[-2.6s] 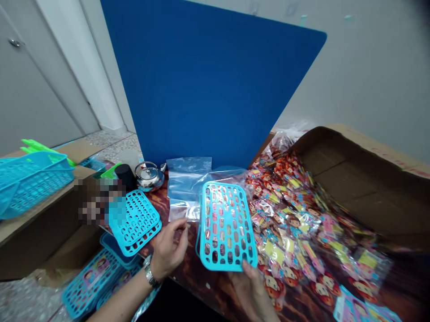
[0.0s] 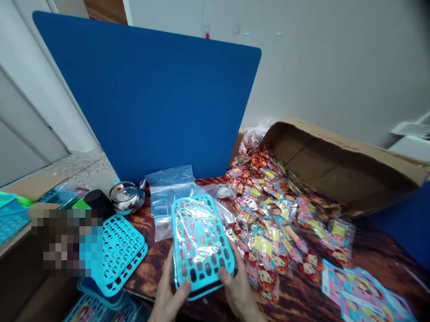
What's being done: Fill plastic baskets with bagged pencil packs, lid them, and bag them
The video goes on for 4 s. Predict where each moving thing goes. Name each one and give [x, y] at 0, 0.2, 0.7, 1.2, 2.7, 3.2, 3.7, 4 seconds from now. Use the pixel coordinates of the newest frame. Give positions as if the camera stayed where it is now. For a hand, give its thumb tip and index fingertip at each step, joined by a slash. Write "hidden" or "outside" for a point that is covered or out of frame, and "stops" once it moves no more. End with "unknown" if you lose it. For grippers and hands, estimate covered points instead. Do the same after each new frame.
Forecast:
blue lidded plastic basket: [201, 244] [200, 249] [196, 247] [200, 245] [198, 240] [196, 238] stops
clear plastic bag: [200, 228] [200, 239] [195, 245] [198, 245] [199, 245] [196, 244] [196, 239] [196, 240]
left hand: [187, 273]/[177, 245] [187, 277]/[179, 255] [176, 274]/[176, 254] [175, 276]/[175, 251] [182, 267]/[182, 261] unknown
right hand: [222, 267]/[226, 238] [219, 264]/[221, 241] [216, 279]/[219, 242] [212, 278]/[220, 241] [220, 260]/[221, 242] [218, 261]/[220, 238] [219, 255]/[220, 237] [218, 256]/[221, 243]

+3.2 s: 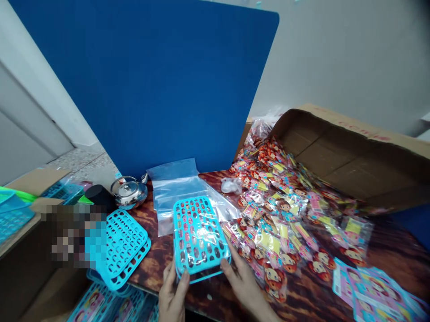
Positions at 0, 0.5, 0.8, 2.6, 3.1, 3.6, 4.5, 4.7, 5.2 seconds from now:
clear plastic bag: [200, 239] [199, 233] [199, 235] [187, 228] [197, 239] stops
cartoon picture card: hidden hidden hidden [386, 292] [360, 278] [330, 261] [225, 314] [220, 293] [207, 271]
right hand: [223, 260]/[224, 235] [223, 254]/[225, 234] [222, 255]/[225, 241] [367, 290]/[396, 277] unknown

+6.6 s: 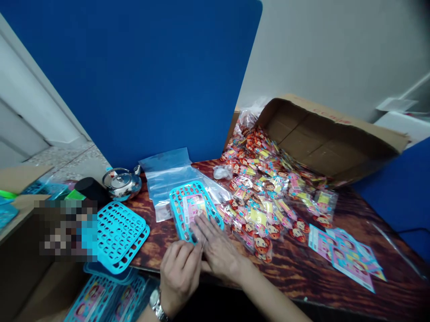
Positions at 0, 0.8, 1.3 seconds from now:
left hand: [195, 253]/[203, 245] [198, 269]/[204, 258] [182, 224]/[181, 216]
right hand: [196, 259]/[191, 226] [219, 283]/[207, 272] [214, 222]/[214, 205]

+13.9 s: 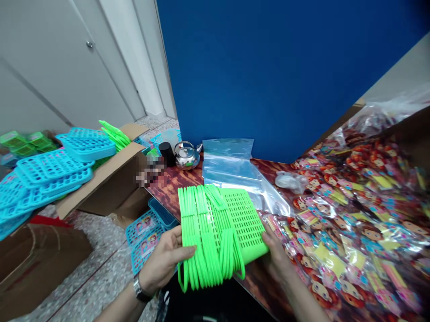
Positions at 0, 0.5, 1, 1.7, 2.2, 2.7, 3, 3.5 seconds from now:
large stack of green baskets: [225, 233] [224, 232] [224, 231] [224, 232] [220, 233] [221, 233] [239, 225] [244, 230]
small stack of green baskets: [189, 237] [188, 235] [189, 235] [188, 236] [189, 235] [187, 238] [159, 229] [145, 229]
left hand: [199, 249]/[202, 228] [186, 231]/[189, 226] [189, 226]/[186, 222] [193, 231]/[188, 218] [194, 221]/[190, 217] [193, 233]/[189, 219] [167, 224]/[163, 210] [151, 225]/[155, 211]

